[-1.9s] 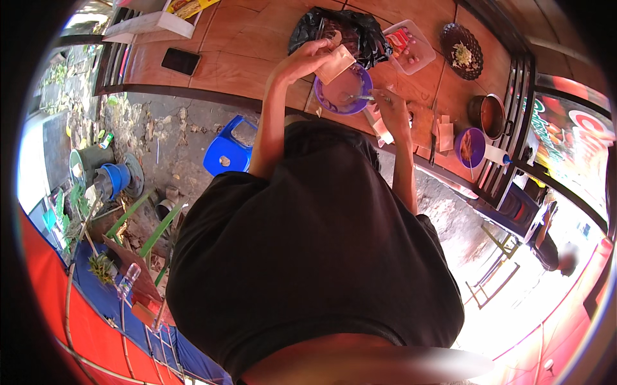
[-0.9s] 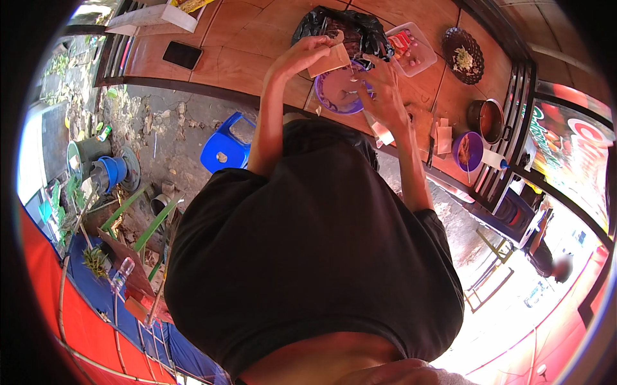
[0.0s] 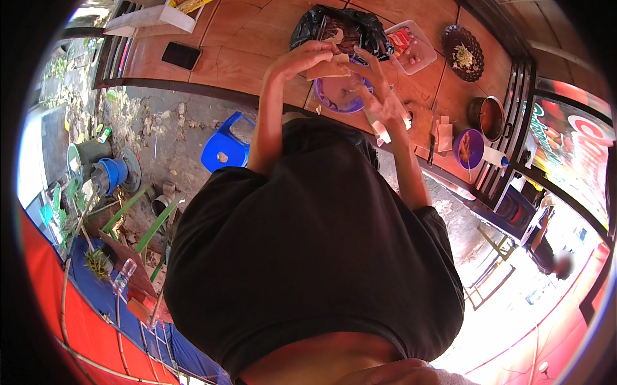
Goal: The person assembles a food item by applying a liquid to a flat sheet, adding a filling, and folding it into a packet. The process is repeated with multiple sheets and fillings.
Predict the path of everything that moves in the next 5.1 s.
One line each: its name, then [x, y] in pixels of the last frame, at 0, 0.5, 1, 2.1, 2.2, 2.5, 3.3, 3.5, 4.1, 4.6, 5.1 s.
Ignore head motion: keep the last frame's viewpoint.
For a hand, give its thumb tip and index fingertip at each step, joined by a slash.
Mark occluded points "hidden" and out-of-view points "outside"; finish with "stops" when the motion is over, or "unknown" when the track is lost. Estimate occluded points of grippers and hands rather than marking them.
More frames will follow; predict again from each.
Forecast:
folded pastry wrapper packet: [329, 67] [330, 64] [327, 66] [339, 69] [339, 70] [335, 65] [335, 65] [331, 60] [335, 61] [340, 61] [344, 63]
left hand: [332, 58]/[340, 56] [329, 56]/[336, 56] [330, 53]/[329, 55] [340, 70]/[344, 57] [340, 70]/[343, 57] [335, 64]/[337, 52] [334, 64]/[336, 53] [331, 60]/[331, 49] [336, 59]/[337, 49] [337, 58]/[339, 48] [341, 50]/[340, 41]
right hand: [355, 86]/[345, 66] [362, 87]/[361, 70] [356, 102]/[355, 84] [361, 85]/[349, 74] [364, 85]/[352, 74] [369, 91]/[364, 76] [366, 83]/[356, 70] [364, 116]/[359, 90] [369, 122]/[365, 106] [370, 73]/[370, 56] [360, 56]/[357, 50]

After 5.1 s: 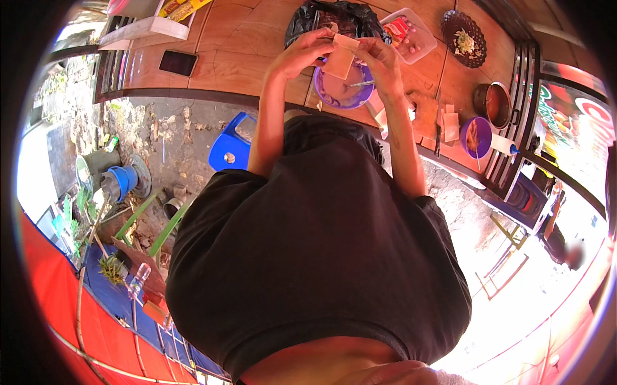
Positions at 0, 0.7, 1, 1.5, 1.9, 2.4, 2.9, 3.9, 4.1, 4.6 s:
folded pastry wrapper packet: [340, 57] [346, 54] [344, 57] [343, 57] [340, 61] [341, 65] [338, 64] [343, 53] [352, 53] [356, 51]
left hand: [336, 45]/[335, 35] [338, 37]/[346, 38] [340, 35]/[345, 41] [340, 41]/[347, 42] [346, 42]/[342, 47] [346, 50]/[345, 50] [346, 46]/[345, 49] [333, 36]/[338, 40] [336, 34]/[341, 39] [348, 49]/[348, 47]
right hand: [356, 49]/[353, 43] [362, 49]/[356, 43] [361, 49]/[353, 44] [359, 49]/[356, 44] [357, 50]/[354, 46] [351, 52]/[351, 52] [351, 55]/[352, 55] [351, 60]/[348, 63] [364, 56]/[357, 58] [366, 51]/[361, 52]

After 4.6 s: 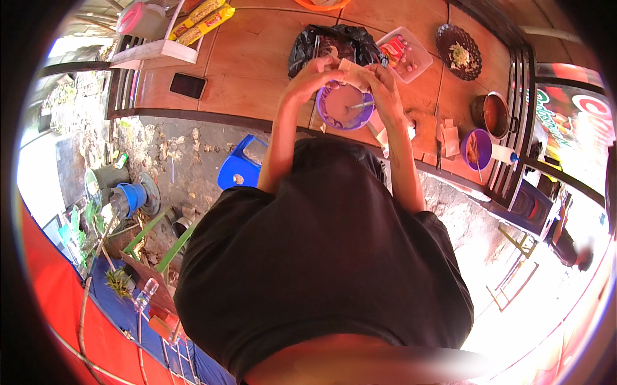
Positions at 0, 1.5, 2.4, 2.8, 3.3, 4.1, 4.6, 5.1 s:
folded pastry wrapper packet: [355, 74] outside hidden hidden hidden hidden hidden hidden
stack of pastry wrappers: hidden [390, 129] [390, 129] [390, 129] [388, 128] [397, 133] [386, 128] [418, 138]
left hand: [347, 72]/[347, 70] outside outside [389, 80]/[392, 77] [381, 123]/[377, 105] [389, 122]/[382, 119] [376, 118]/[368, 115] [411, 129]/[406, 124]
right hand: [364, 73]/[360, 75] [388, 80]/[386, 79] [418, 107]/[415, 103] [413, 139]/[415, 130] [426, 152]/[436, 132] [430, 154]/[432, 142] [423, 144]/[422, 131] [435, 124]/[415, 119]

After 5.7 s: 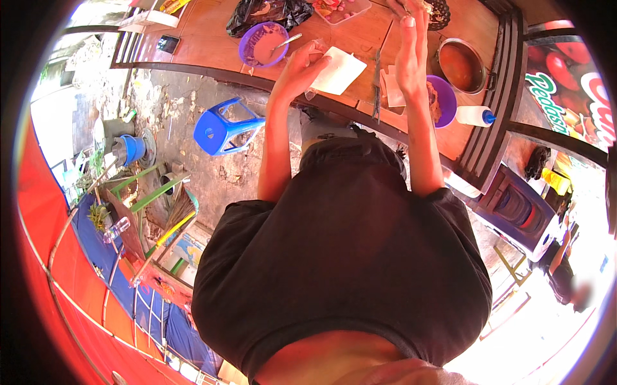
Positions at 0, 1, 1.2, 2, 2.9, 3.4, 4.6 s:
stack of pastry wrappers: [337, 71] [343, 69] [343, 63] [343, 54] [316, 55] stops
single square pastry wrapper: hidden hidden hidden hidden [389, 101] [371, 73] [357, 72]
left hand: [329, 58]/[326, 53] [328, 56]/[328, 49] [327, 49]/[323, 45] [325, 38]/[323, 32] [306, 59]/[293, 56] [342, 53]/[360, 57] [337, 53]/[358, 50]
right hand: [399, 22]/[396, 1] [378, 43]/[350, 47] [381, 35]/[354, 39] [390, 25]/[375, 29] [403, 66]/[397, 70] [387, 36]/[396, 32] [431, 120]/[443, 123]

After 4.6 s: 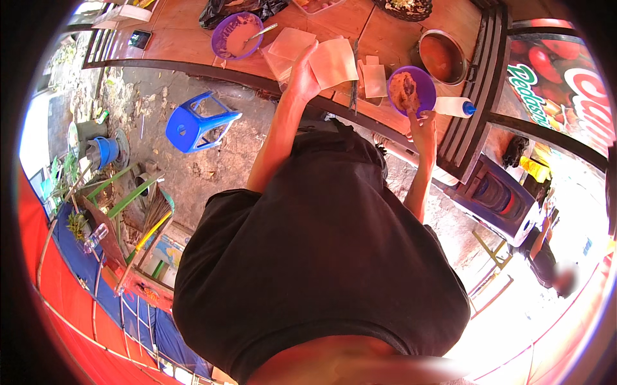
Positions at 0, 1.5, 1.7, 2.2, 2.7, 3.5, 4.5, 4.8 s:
single square pastry wrapper: [334, 63] [367, 91] [367, 93] [369, 92] [370, 91] [358, 69] [372, 97] [371, 95]
metal filling spoon: [413, 104] [412, 104] [408, 102] [406, 103] [406, 109] [382, 72] [411, 111] [411, 110]
left hand: [314, 43]/[336, 40] [363, 73]/[378, 78] [364, 73]/[379, 80] [364, 73]/[379, 80] [367, 72]/[380, 77] [339, 44]/[368, 51] [368, 78]/[380, 86] [368, 76]/[378, 83]
right hand: [409, 110]/[421, 113] [416, 120]/[415, 101] [414, 119]/[412, 102] [409, 122]/[408, 104] [408, 122]/[406, 110] [391, 102]/[390, 84] [420, 127]/[417, 115] [418, 122]/[415, 111]

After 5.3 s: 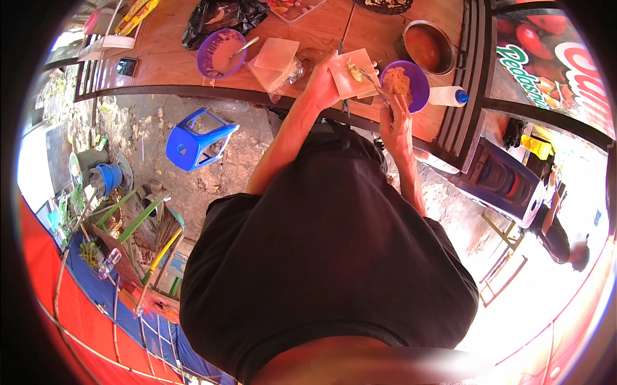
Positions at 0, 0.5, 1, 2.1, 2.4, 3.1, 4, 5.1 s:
single square pastry wrapper: [354, 73] [352, 69] [343, 61] [357, 66] [356, 52] [339, 54] [341, 61] [339, 60]
metal filling spoon: [370, 82] [361, 81] [396, 74] [405, 121] stops
left hand: [336, 49]/[365, 55] [327, 45]/[361, 49] [316, 42]/[349, 40] [334, 45]/[365, 46] [330, 28]/[364, 32] [313, 36]/[349, 33] [317, 42]/[350, 39] [329, 51]/[343, 47]
right hand: [389, 109]/[382, 91] [379, 103]/[372, 86] [401, 100]/[403, 85] [247, 170]/[226, 133] [278, 147]/[259, 135] [333, 87]/[349, 46] [350, 80]/[355, 51] [338, 92]/[341, 60]

